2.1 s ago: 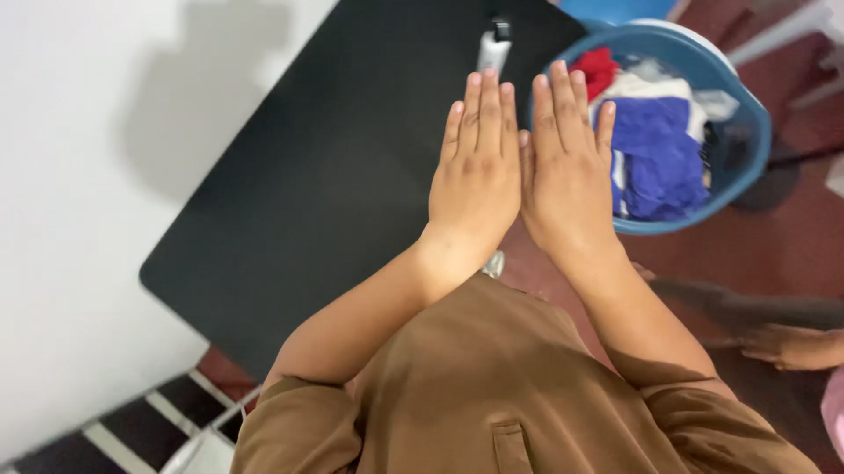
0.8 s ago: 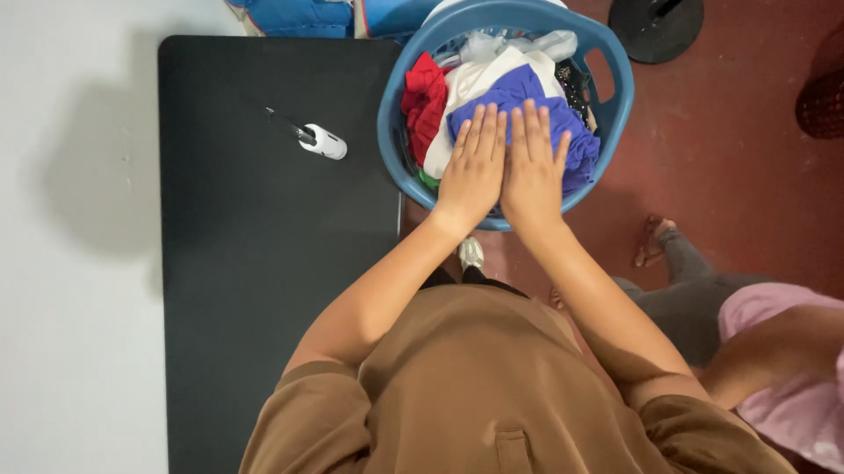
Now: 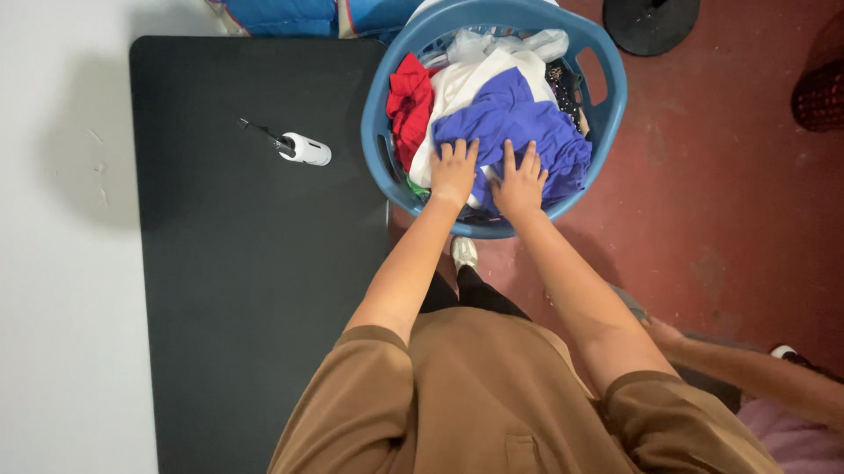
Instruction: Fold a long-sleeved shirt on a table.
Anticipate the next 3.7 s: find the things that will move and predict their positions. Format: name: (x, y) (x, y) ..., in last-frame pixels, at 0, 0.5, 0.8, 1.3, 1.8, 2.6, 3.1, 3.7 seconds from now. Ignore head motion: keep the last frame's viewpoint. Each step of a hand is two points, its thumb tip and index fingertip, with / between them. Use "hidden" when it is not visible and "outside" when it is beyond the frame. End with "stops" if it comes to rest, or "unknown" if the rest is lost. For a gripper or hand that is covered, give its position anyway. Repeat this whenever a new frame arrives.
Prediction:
blue long-sleeved shirt: (514, 134) (499, 150) (490, 160) (493, 179) (418, 199) (289, 301) outside outside
left hand: (474, 177)/(476, 141) (462, 186)/(458, 171) (454, 177)/(457, 165) (486, 181)/(482, 151) (390, 185)/(369, 153) (261, 306)/(246, 260) outside outside
right hand: (490, 183)/(508, 141) (516, 202)/(522, 146) (510, 189)/(507, 159) (499, 181)/(520, 150) (462, 192)/(449, 161) (336, 274)/(325, 242) (104, 408)/(26, 409) outside

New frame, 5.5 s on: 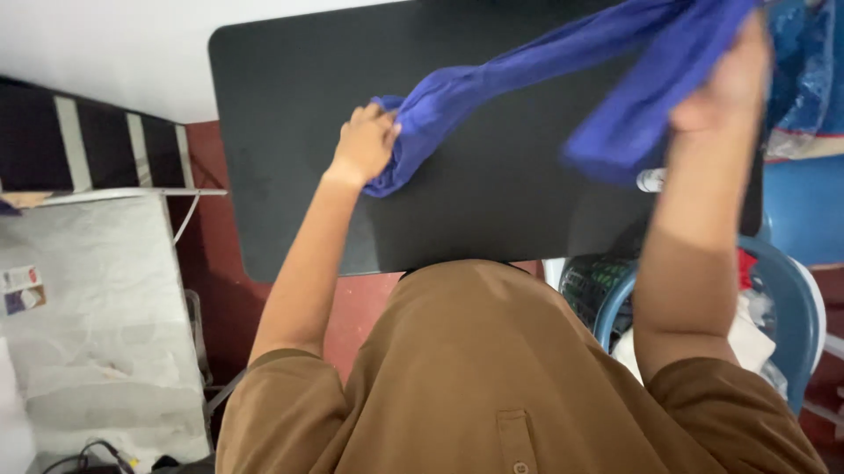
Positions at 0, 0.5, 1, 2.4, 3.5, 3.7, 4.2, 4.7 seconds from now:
blue long-sleeved shirt: (475, 86) (472, 56) (418, 17) (502, 153) (422, 71) (461, 128) (473, 196) (466, 172)
left hand: (397, 129)/(399, 121) (376, 95)/(342, 38) (308, 44)/(250, 12) (401, 120)/(372, 99) (44, 172)/(94, 163) (289, 272)/(308, 249) (384, 162)/(380, 147) (408, 166)/(397, 120)

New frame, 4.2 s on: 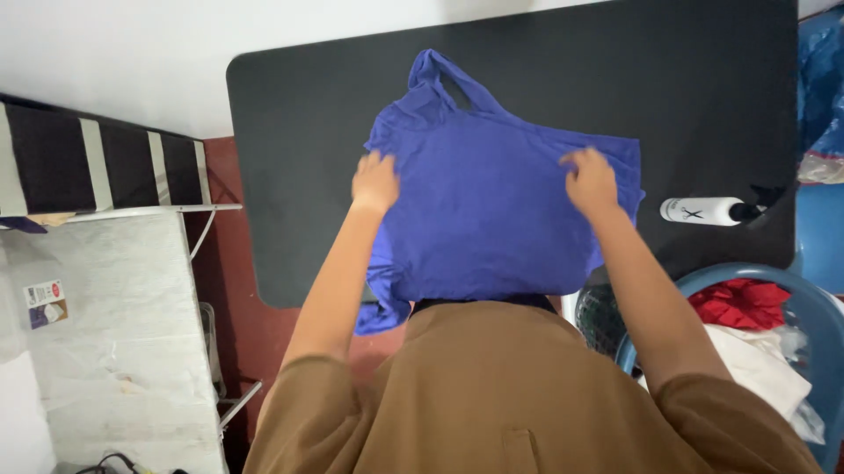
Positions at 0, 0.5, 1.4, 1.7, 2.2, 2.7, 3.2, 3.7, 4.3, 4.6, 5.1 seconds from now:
blue long-sleeved shirt: (485, 211) (479, 181) (479, 174) (477, 164) (468, 171) (463, 212) stops
white spray bottle with black trigger: (705, 211) (705, 211) (705, 211) (705, 211) (705, 211) (705, 211) (687, 225) (652, 240) (534, 280) (517, 285) (486, 286)
left hand: (397, 176)/(393, 161) (421, 181)/(410, 135) (422, 187)/(414, 139) (401, 166)/(400, 107) (406, 271)/(372, 245) (399, 298)/(368, 264) (405, 298)/(397, 257) stops
right hand: (571, 173)/(564, 163) (507, 105)/(526, 96) (533, 159)/(557, 141) (538, 116)/(558, 89) (541, 266)/(552, 240) (566, 262)/(573, 257) (693, 212)/(757, 222) (667, 226)/(686, 203) (502, 267)/(512, 253) (482, 274)/(488, 260) (464, 298)/(469, 276)

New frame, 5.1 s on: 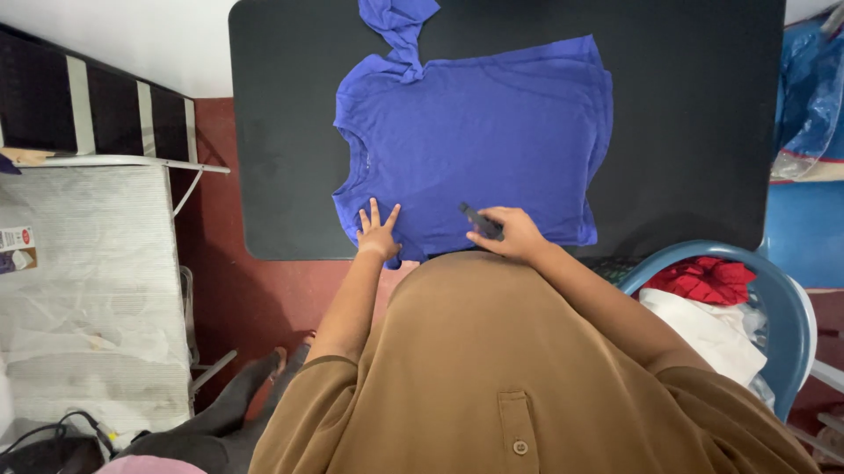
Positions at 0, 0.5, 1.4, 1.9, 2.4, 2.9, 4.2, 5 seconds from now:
blue long-sleeved shirt: (472, 150) (480, 145) (481, 149) (481, 157) (486, 165) (479, 144) (483, 132) (480, 133)
white spray bottle with black trigger: (489, 232) (588, 256) (487, 212) (572, 269) (546, 238) (486, 233) (592, 232) (675, 194)
left hand: (400, 247)/(397, 208) (401, 247)/(379, 201) (387, 233)/(374, 187) (383, 237)/(330, 241) (401, 261)/(363, 267) (375, 183)/(355, 177) (400, 247)/(387, 237) (365, 222)/(364, 222)
right hand: (469, 238)/(474, 218) (563, 210)/(581, 206) (433, 194)/(437, 162) (531, 244)/(549, 227) (508, 208)/(518, 197) (432, 229)/(435, 210) (564, 186)/(586, 180) (696, 180)/(717, 180)

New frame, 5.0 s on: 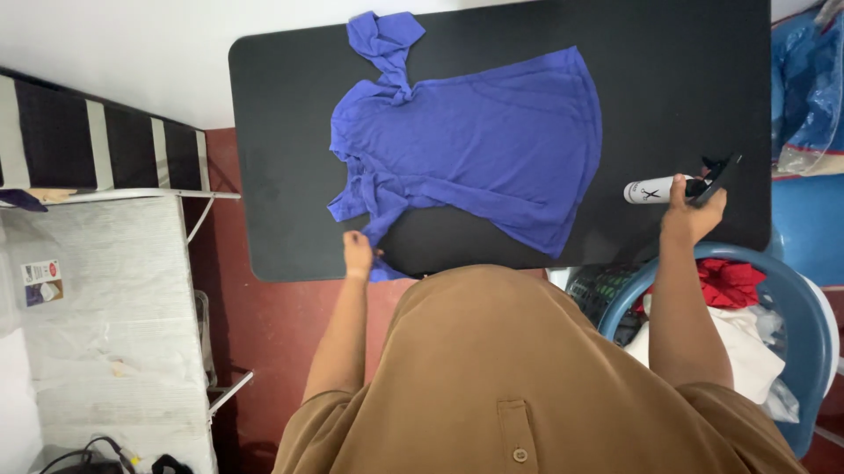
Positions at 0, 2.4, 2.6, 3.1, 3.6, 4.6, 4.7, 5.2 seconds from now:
blue long-sleeved shirt: (468, 142) (472, 135) (478, 93) (470, 98) (468, 122) stops
white spray bottle with black trigger: (662, 191) (675, 174) (675, 174) (675, 174) (675, 174) (529, 204) (515, 207) (489, 210)
right hand: (682, 175)/(703, 174) (586, 79)/(593, 57) (528, 173)/(536, 152) (540, 186)/(549, 158) (648, 185)/(717, 199) (501, 173)/(515, 163) (475, 172)/(491, 157) (448, 190)/(462, 179)

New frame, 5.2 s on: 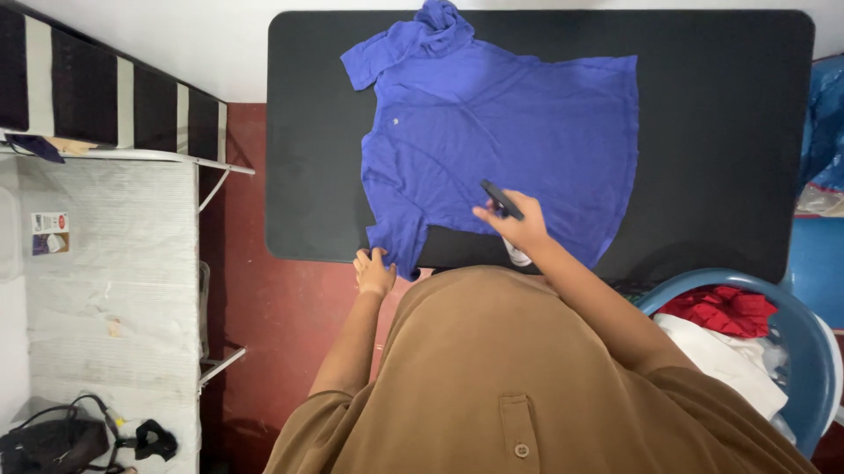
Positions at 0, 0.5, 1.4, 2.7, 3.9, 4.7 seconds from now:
white spray bottle with black trigger: (513, 237) (595, 280) (541, 213) (702, 217) stops
left hand: (394, 265)/(383, 257) (395, 266)/(384, 260) (395, 264)/(391, 258) (389, 251)/(391, 255) (373, 300)/(365, 289) (398, 268)/(391, 274)
right hand: (475, 213)/(490, 203) (583, 227)/(600, 231) (524, 176)/(537, 172) (549, 260)/(555, 249) (596, 238)/(598, 235) (573, 251)/(579, 247)

